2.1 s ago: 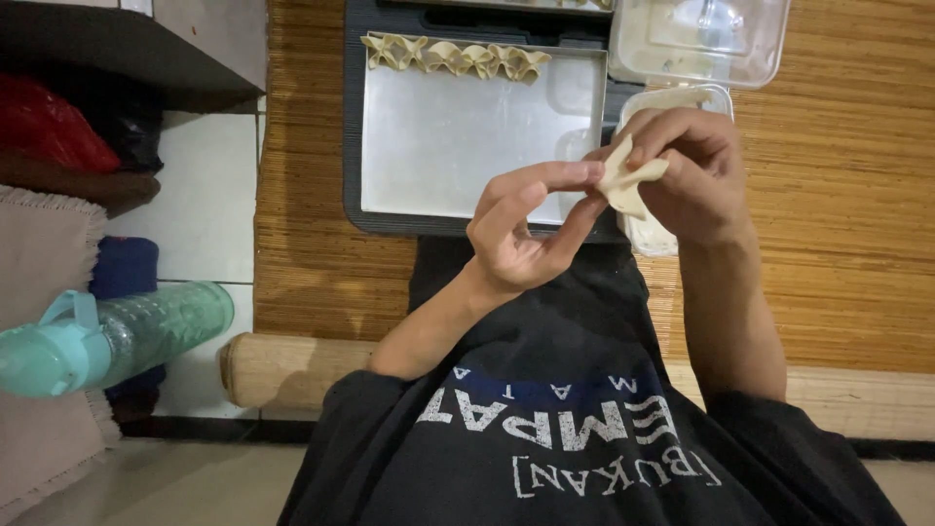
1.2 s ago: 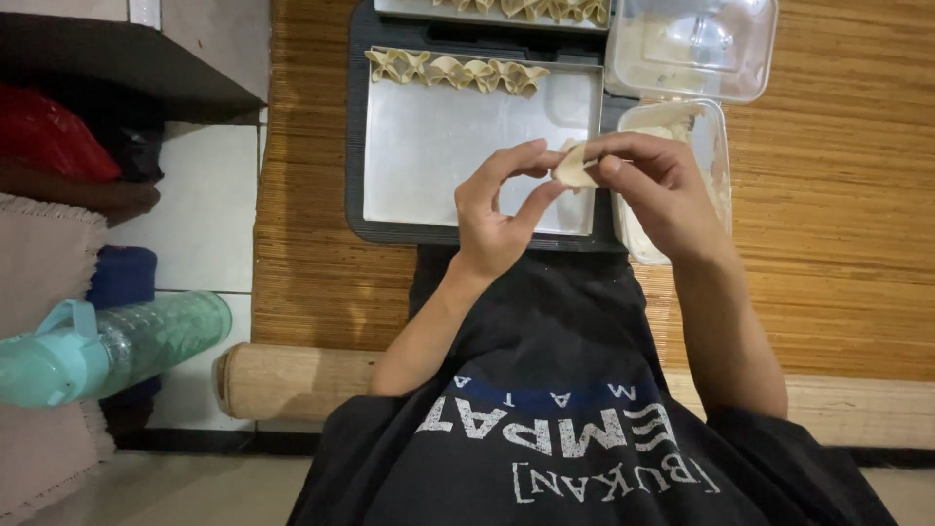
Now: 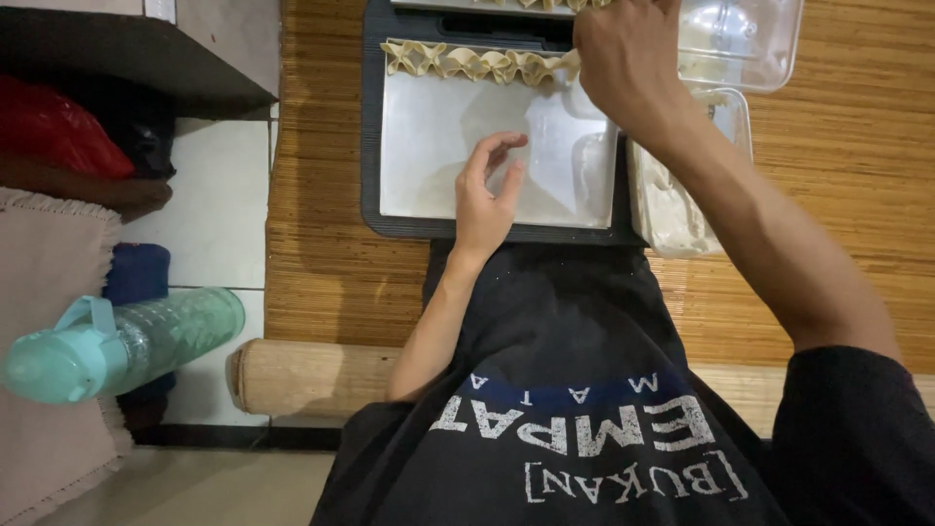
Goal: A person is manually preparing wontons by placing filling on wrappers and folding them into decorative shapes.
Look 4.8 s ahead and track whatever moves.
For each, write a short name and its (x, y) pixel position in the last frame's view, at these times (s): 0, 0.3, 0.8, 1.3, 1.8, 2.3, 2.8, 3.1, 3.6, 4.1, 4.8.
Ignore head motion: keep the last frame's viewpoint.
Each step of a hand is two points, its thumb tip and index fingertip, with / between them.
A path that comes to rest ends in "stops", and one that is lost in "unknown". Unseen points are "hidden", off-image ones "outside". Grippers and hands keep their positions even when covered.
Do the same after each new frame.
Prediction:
clear plastic lid: (723, 35) (723, 35) (723, 35) (723, 35) (723, 35) (723, 35) (723, 35) (723, 35) (723, 35) (723, 35) outside
left hand: (520, 170)/(520, 139) (520, 169)/(520, 142) (558, 132)/(564, 81) (548, 136)/(549, 98) (549, 139)/(545, 97) (551, 140)/(542, 93) (554, 141)/(547, 100) (553, 145)/(550, 104) (542, 177)/(538, 138) (541, 169)/(543, 135) (547, 172)/(551, 139)

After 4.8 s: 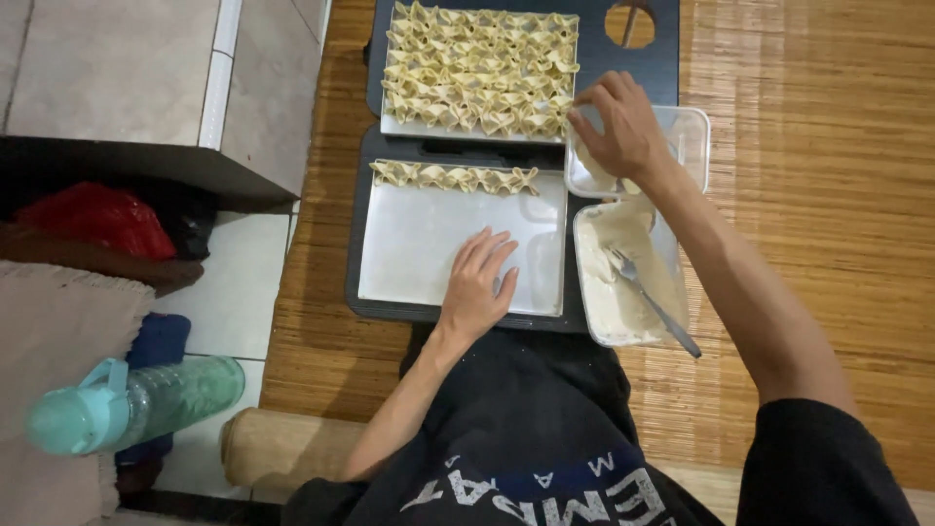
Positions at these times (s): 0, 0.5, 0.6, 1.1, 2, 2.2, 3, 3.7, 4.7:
clear plastic lid: (646, 149) (664, 151) (666, 152) (673, 158) (696, 146) (704, 145) (665, 143) (646, 131) (620, 140)
stack of wonton wrappers: hidden hidden hidden hidden hidden hidden hidden (547, 89) (565, 142)
left hand: (513, 271)/(515, 245) (516, 263)/(521, 235) (520, 257)/(524, 229) (544, 164)/(552, 136) (593, 162)/(590, 138) (596, 163)/(595, 134) (596, 153)/(589, 148) (533, 80)/(531, 76) (549, 144)/(546, 99)
right hand: (571, 113)/(580, 106) (571, 113)/(580, 102) (572, 113)/(582, 102) (575, 113)/(585, 107) (650, 106)/(634, 100) (650, 106)/(635, 100) (638, 106)/(627, 96) (632, 96)/(619, 86) (571, 123)/(571, 103)

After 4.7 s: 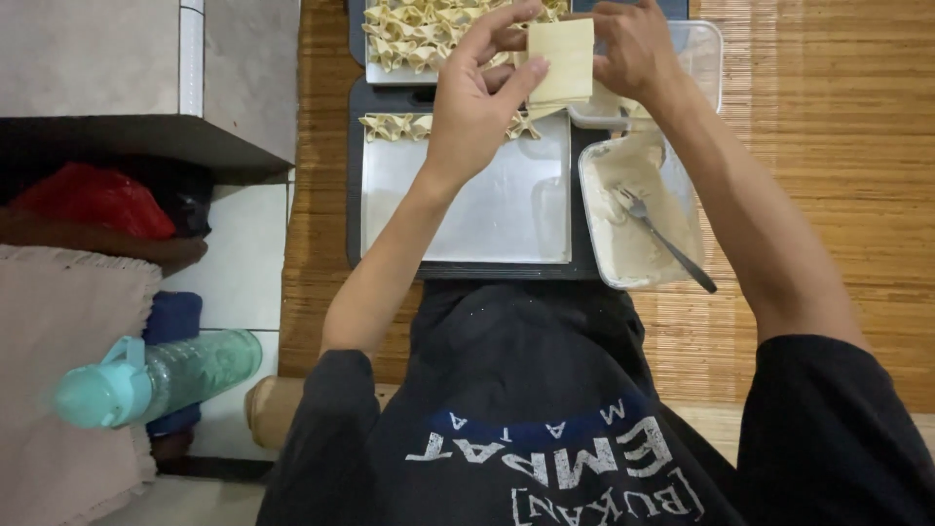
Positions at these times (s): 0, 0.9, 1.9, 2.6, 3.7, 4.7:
clear plastic lid: (621, 51) (653, 25) hidden hidden hidden hidden
stack of wonton wrappers: (560, 63) (623, 79) stops
single square wonton wrapper: hidden hidden (639, 75) (550, 217) (505, 194) (520, 221)
clear plastic wrapper container: (647, 75) (647, 75) (647, 75) (647, 75) (664, 67) (669, 66)
left hand: (542, 68)/(535, 11) (610, 56)/(608, 3) (468, 217)/(476, 198) (534, 219)/(543, 199) (497, 213)/(495, 182) (508, 233)/(517, 199)
right hand: (572, 48)/(571, 24) outside (643, 73)/(663, 58) (561, 213)/(555, 185) (660, 115)/(670, 74) (703, 294)/(719, 238)

